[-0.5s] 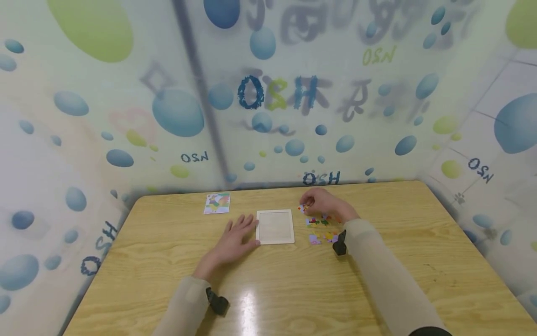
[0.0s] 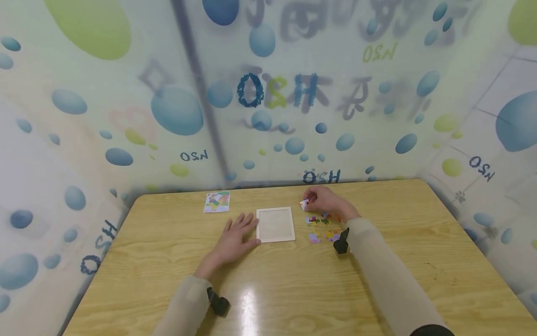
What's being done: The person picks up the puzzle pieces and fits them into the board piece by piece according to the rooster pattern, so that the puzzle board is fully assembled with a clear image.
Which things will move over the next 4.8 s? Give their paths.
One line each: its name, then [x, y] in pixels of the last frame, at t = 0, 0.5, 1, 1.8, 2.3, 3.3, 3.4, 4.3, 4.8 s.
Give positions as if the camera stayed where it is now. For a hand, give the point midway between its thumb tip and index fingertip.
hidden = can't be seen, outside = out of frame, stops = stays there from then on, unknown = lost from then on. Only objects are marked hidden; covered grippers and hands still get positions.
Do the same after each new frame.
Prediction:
white puzzle piece with red and yellow marks: [305, 204] [303, 202] [287, 202] [265, 212] [263, 215] stops
right hand: [300, 205] [299, 200] [283, 199] [261, 209] [258, 213] [259, 217] [260, 217] [258, 218] [277, 202]

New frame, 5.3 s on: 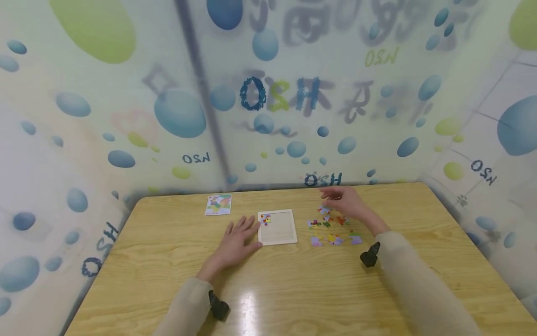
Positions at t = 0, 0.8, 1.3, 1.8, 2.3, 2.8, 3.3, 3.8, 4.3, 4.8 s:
light blue puzzle piece: [325, 211] [325, 211] [323, 210] [325, 209] [327, 203] [303, 209] [285, 213] [277, 215] stops
right hand: [318, 197] [323, 206] [322, 209] [323, 208] [326, 202] [301, 206] [284, 209] [276, 212] [275, 214] [273, 215]

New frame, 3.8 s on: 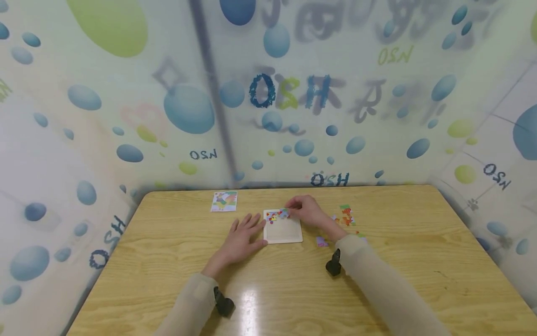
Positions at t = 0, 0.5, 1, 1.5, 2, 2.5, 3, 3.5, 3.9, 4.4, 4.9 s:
right hand: [282, 210] [281, 212] [279, 214] [278, 215] [277, 215] [274, 218] [274, 217] [284, 209] [316, 202] [342, 203] [343, 208]

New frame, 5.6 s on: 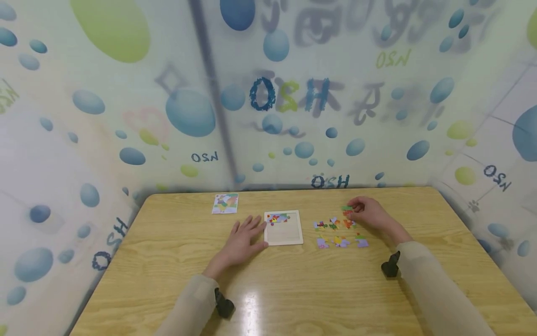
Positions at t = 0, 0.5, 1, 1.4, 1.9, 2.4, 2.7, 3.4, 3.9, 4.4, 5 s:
green and orange puzzle piece: [347, 210] [348, 209] [333, 209] [314, 212] [300, 215] [293, 216] stops
right hand: [343, 210] [345, 207] [330, 204] [311, 208] [298, 212] [291, 213] [290, 213] [288, 213] [287, 215] stops

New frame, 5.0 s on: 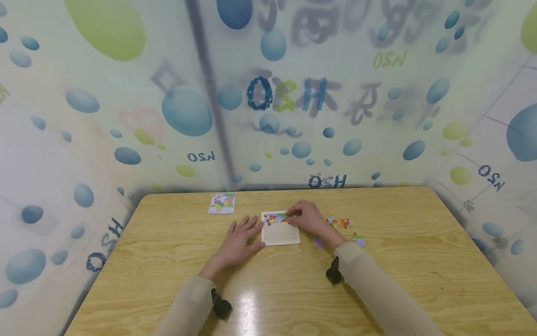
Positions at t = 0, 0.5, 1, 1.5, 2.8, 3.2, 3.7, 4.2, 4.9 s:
blue, green and dark red puzzle piece: [316, 225] [316, 225] [316, 225] [316, 225] [316, 223] [316, 219] [301, 222] [286, 222] [270, 223]
right hand: [282, 217] [290, 208] [307, 216] [314, 222] [315, 222] [314, 218] [301, 219] [285, 220] [270, 223]

